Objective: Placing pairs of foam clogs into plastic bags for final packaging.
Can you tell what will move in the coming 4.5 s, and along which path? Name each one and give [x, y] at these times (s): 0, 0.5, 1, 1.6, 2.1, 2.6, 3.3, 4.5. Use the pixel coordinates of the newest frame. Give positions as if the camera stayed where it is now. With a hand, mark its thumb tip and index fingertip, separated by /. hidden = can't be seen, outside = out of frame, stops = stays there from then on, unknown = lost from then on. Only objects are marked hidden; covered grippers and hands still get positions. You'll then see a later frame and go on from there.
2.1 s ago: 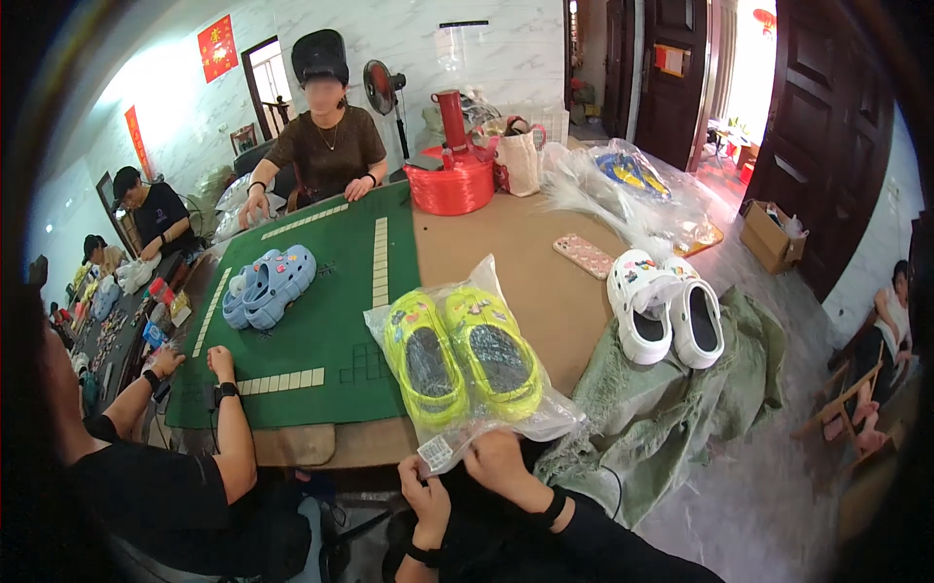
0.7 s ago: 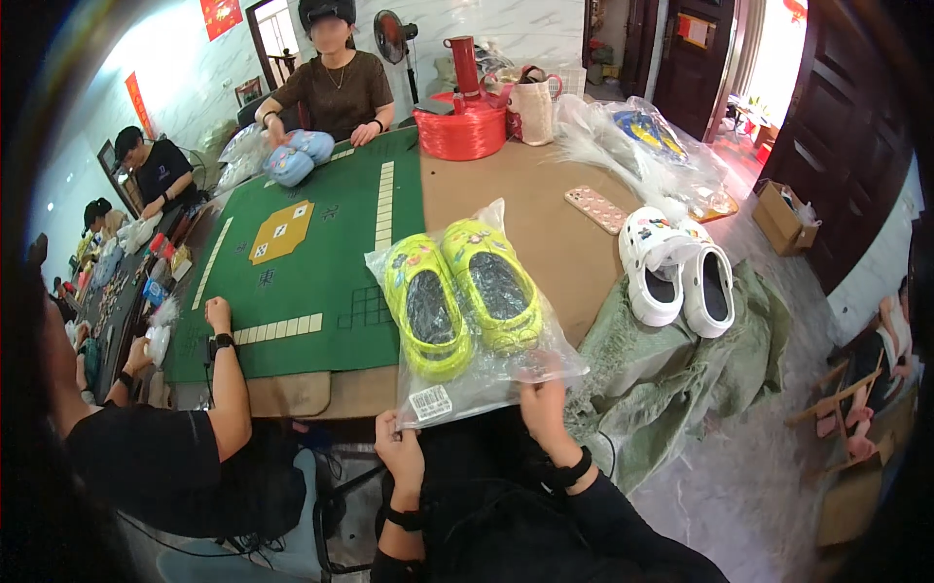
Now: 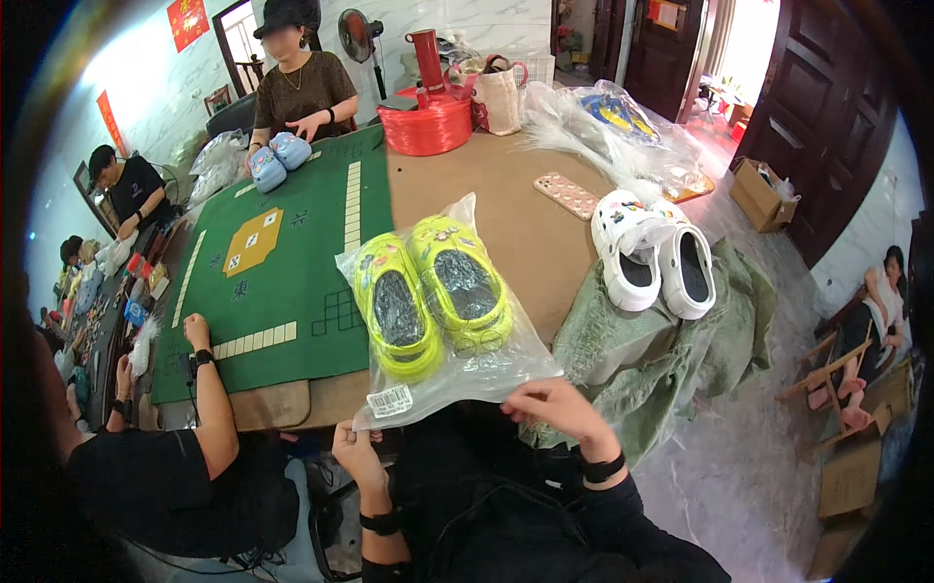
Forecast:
lime green clogs in clear plastic bag: [435, 303] [422, 309] [412, 315] [407, 317] [428, 283] [438, 273] [412, 321] [433, 319]
left hand: [360, 414]/[366, 422] [320, 405]/[326, 408] [401, 438]/[419, 447] [458, 446]/[461, 439] [446, 440]/[451, 436] [452, 438]/[458, 436] [449, 439]/[457, 448] [443, 437]/[451, 444]
right hand: [518, 387]/[513, 395] [498, 397]/[495, 400] [460, 432]/[476, 450] [450, 441]/[464, 459] [444, 431]/[475, 460] [448, 434]/[471, 459] [480, 433]/[501, 453] [530, 384]/[480, 407]

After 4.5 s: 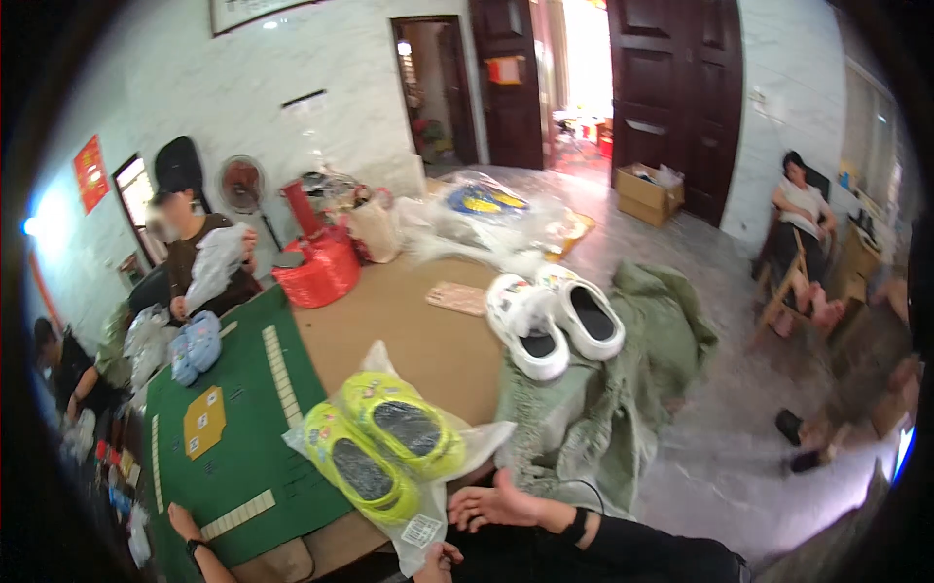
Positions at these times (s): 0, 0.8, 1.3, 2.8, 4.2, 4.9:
left hand: [439, 544]/[449, 547] [408, 566]/[418, 568] [375, 566]/[388, 571] [384, 532]/[397, 538] [404, 563]/[417, 567] [402, 558]/[415, 561]
right hand: [489, 475]/[457, 509] [429, 527]/[452, 545] [429, 535]/[449, 555] stops

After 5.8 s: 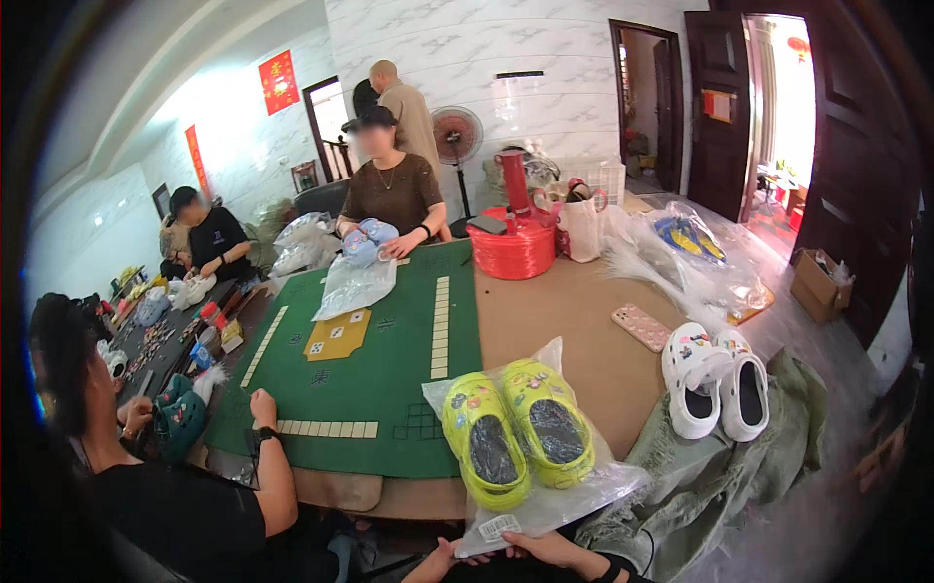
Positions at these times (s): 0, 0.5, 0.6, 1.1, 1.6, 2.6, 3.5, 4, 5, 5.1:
left hand: [455, 540]/[484, 550] [481, 546]/[488, 556] [481, 546]/[488, 555] [486, 547]/[490, 556] [483, 549]/[488, 552] [481, 556]/[490, 553] [481, 561]/[495, 555] [478, 559]/[491, 555] [508, 546]/[522, 561] [509, 546]/[522, 561]
right hand: [506, 532]/[506, 549] [490, 545]/[487, 559] [489, 546]/[486, 558] [493, 545]/[490, 558] [500, 545]/[498, 558] [505, 544]/[511, 563] [486, 559]/[485, 570] [509, 546]/[516, 563] [519, 541]/[522, 558] [518, 541]/[522, 558]

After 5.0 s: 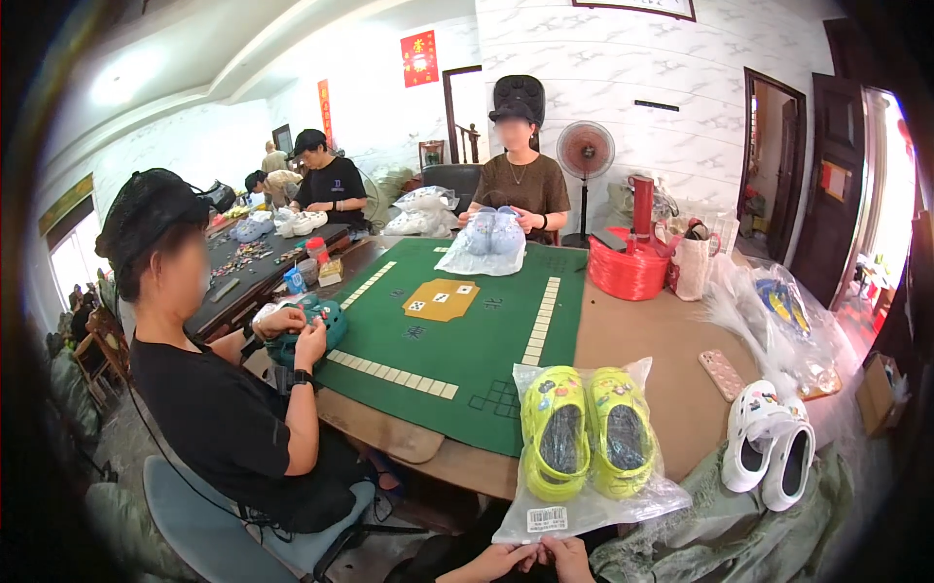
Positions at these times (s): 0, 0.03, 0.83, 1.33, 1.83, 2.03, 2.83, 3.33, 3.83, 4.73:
lime green clogs in clear plastic bag: [588, 442] [589, 442] [589, 442] [585, 443] [574, 476] [571, 471] [583, 431] [592, 426] [595, 422] [601, 430]
left hand: [534, 540]/[538, 559] [535, 540]/[539, 559] [519, 535]/[521, 549] [505, 538]/[503, 551] [501, 543]/[515, 542] [491, 536]/[504, 529] [502, 477]/[509, 466] [512, 463]/[513, 465] [526, 471]/[514, 473] [523, 470]/[514, 473]
right hand: [547, 538]/[542, 555] [547, 538]/[542, 555] [547, 538]/[541, 554] [541, 541]/[536, 552] [518, 574]/[513, 582] [515, 578]/[513, 568] [565, 504]/[593, 463] [600, 501]/[612, 470] [608, 489]/[623, 463] [553, 498]/[574, 458]

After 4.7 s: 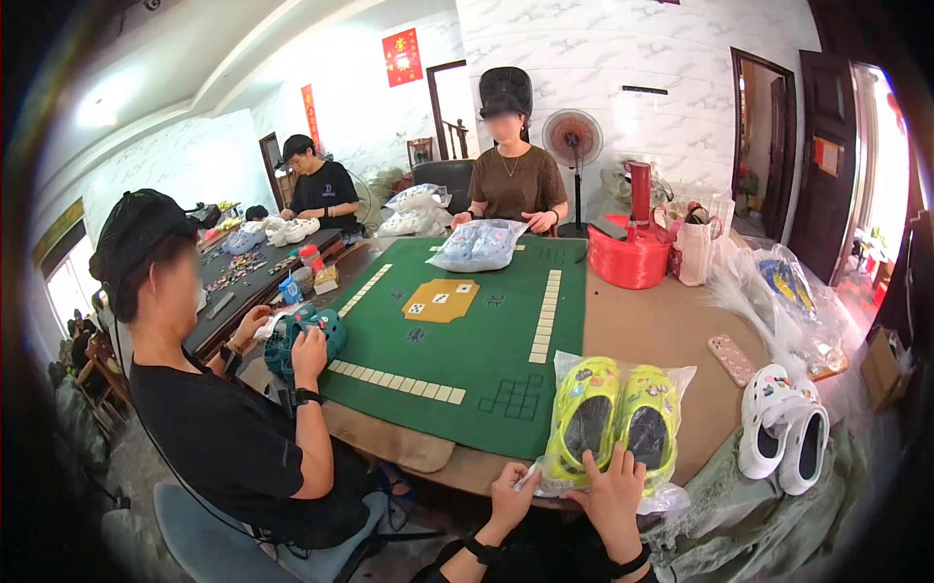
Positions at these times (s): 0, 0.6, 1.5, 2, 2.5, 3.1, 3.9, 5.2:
lime green clogs in clear plastic bag: [614, 426] [606, 423] [607, 426] [607, 428] [596, 428] [589, 429] [592, 431] [598, 429]
left hand: [538, 471]/[528, 475] [543, 481]/[541, 491] [536, 482]/[538, 485] [530, 475]/[531, 478] [496, 455]/[501, 459] [496, 463]/[483, 446] [570, 510]/[578, 502] [558, 509]/[559, 504]
right hand: [571, 498]/[590, 457] [607, 479]/[612, 459] [534, 509]/[532, 500] [555, 505]/[556, 504] [587, 501]/[587, 501] [581, 504]/[584, 496] [585, 508]/[588, 503] [612, 501]/[612, 501]

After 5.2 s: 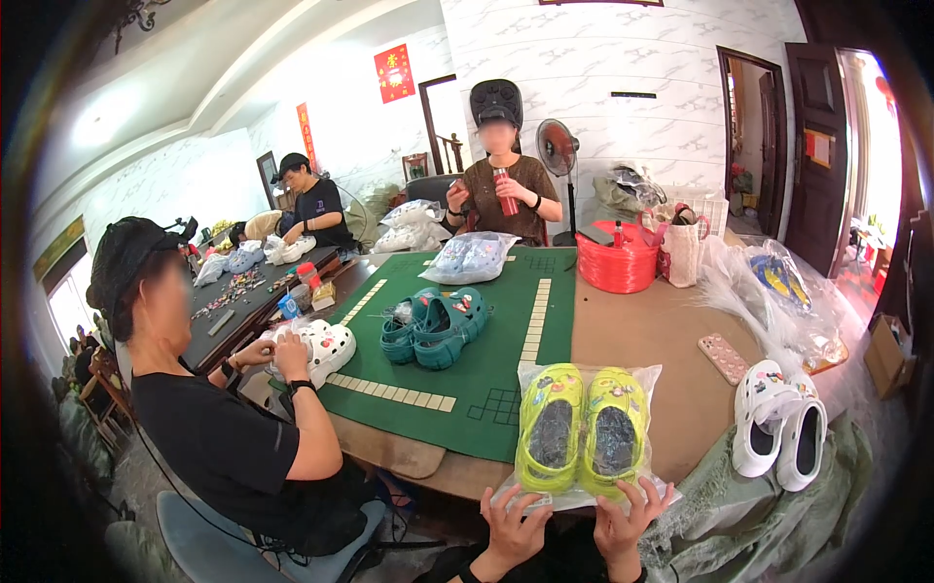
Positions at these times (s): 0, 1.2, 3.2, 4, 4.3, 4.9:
lime green clogs in clear plastic bag: [584, 433] [642, 442] [719, 545] [688, 550] hidden hidden
left hand: [547, 513]/[547, 508] [575, 513]/[558, 480] outside outside [652, 518]/[674, 506] [427, 375]/[414, 348]
right hand: [601, 504]/[600, 504] [708, 449]/[710, 446] [763, 522]/[767, 520] [743, 559]/[761, 550] [701, 560]/[706, 535] [642, 568]/[630, 547]

